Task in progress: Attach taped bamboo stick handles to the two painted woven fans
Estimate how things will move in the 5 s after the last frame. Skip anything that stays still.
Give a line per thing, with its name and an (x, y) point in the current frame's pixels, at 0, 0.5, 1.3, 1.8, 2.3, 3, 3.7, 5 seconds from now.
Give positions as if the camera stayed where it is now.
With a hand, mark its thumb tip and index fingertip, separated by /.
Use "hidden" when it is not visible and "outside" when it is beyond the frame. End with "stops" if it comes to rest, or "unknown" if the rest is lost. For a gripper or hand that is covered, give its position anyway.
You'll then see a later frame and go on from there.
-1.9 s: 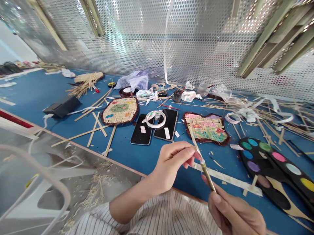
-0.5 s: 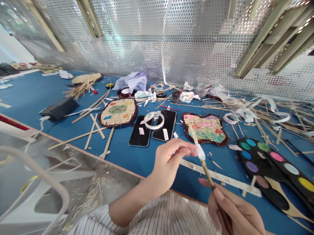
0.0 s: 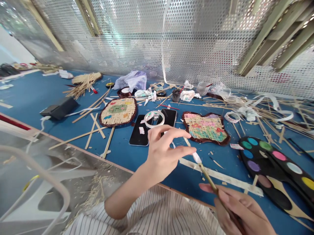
bamboo stick handle: (211, 183) (233, 158) (243, 150) (248, 154) (237, 157) (242, 168) (234, 167) (212, 178)
white tape backing strip: (197, 157) (203, 162) (216, 169) (215, 175) (215, 181) (174, 145) (174, 147) (172, 147)
left hand: (186, 142)/(195, 151) (188, 150)/(193, 157) (212, 169)/(214, 176) (208, 173)/(214, 182) (211, 178)/(211, 188) (167, 134)/(163, 140) (157, 135)/(169, 133) (203, 165)/(209, 170)

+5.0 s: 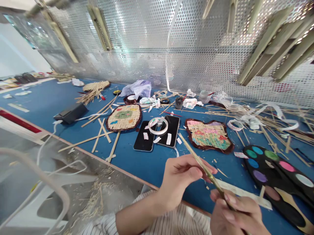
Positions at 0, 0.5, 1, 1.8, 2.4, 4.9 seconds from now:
bamboo stick handle: (216, 184) (202, 190) (188, 178) (181, 169) (181, 163) hidden
left hand: (206, 170)/(212, 175) (204, 186)/(202, 186) (183, 162)/(188, 165) (174, 147)/(184, 149) (177, 156)/(174, 133) (197, 129)/(194, 126)

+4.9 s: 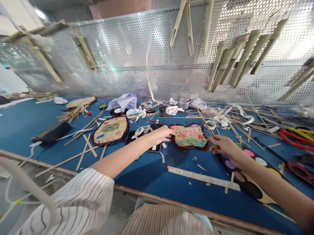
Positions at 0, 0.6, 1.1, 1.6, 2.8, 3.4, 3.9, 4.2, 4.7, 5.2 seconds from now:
bamboo stick handle: hidden (222, 126) (225, 119) hidden (239, 52) (177, 115) (199, 115) (205, 113) (168, 138) (151, 141)
butterfly-shaped painted woven fan: (189, 136) (190, 127) (181, 123) (172, 123) (143, 86) (144, 109) (146, 119) (150, 122) (135, 117) (139, 119)
left hand: (178, 132)/(175, 130) (176, 132)/(176, 126) (162, 126)/(160, 116) (150, 126)/(149, 117) (138, 125)/(135, 126) (145, 141)/(140, 143) (150, 146)/(142, 135) (148, 147)/(145, 140) (140, 140)/(138, 134) (142, 143)/(140, 140)

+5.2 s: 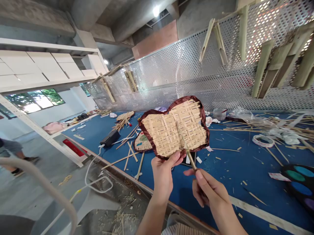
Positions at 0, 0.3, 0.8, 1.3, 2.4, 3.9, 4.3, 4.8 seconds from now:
bamboo stick handle: (188, 152) (190, 151) (195, 150) (196, 152) (202, 160) (235, 173) (238, 177) (235, 172)
butterfly-shaped painted woven fan: (176, 130) (178, 130) (183, 129) (182, 129) (192, 131) (193, 161) (198, 163) (198, 162)
left hand: (180, 152)/(178, 149) (183, 152)/(180, 149) (188, 155)/(185, 152) (188, 153)/(184, 148) (200, 155)/(181, 137) (178, 147)/(178, 147) (187, 155)/(184, 155) (188, 159)/(185, 156)
right hand: (196, 170)/(185, 175) (196, 171)/(190, 169) (196, 167)/(189, 164) (197, 170)/(187, 168) (202, 153)/(203, 150) (247, 181)/(219, 169) (241, 176)/(235, 159) (239, 172)/(239, 161)

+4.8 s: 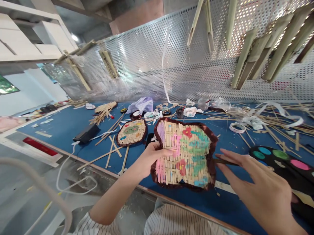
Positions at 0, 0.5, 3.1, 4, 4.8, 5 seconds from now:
bamboo stick handle: (218, 161) (216, 161) (221, 172) (203, 153) (191, 128) (191, 126)
butterfly-shaped painted woven fan: (184, 154) (181, 155) (186, 164) (175, 138) (182, 102) (182, 100)
left hand: (174, 152)/(171, 149) (173, 154)/(172, 147) (176, 163)/(175, 158) unknown
right hand: (222, 161)/(222, 150) (219, 161)/(217, 157) (204, 164)/(203, 168) (212, 157)/(208, 165) (191, 130)/(186, 130) (191, 129)/(186, 128)

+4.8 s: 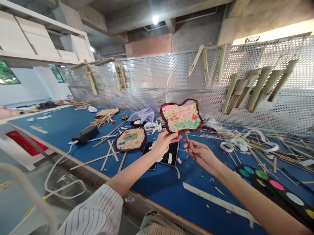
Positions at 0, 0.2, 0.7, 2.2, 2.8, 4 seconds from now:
bamboo stick handle: (188, 140) (188, 139) (185, 137) (181, 139) (179, 145) (174, 141)
butterfly-shaped painted woven fan: (182, 117) (182, 116) (182, 116) (178, 121) (179, 123) (187, 122)
left hand: (180, 133)/(179, 134) (179, 133)/(178, 134) (177, 130)/(177, 130) (181, 137)/(182, 136) (183, 140)/(182, 138) (181, 133)/(175, 125)
right hand: (188, 142)/(183, 141) (187, 141)/(183, 141) (187, 142)/(181, 140) (177, 152)/(177, 149) unknown

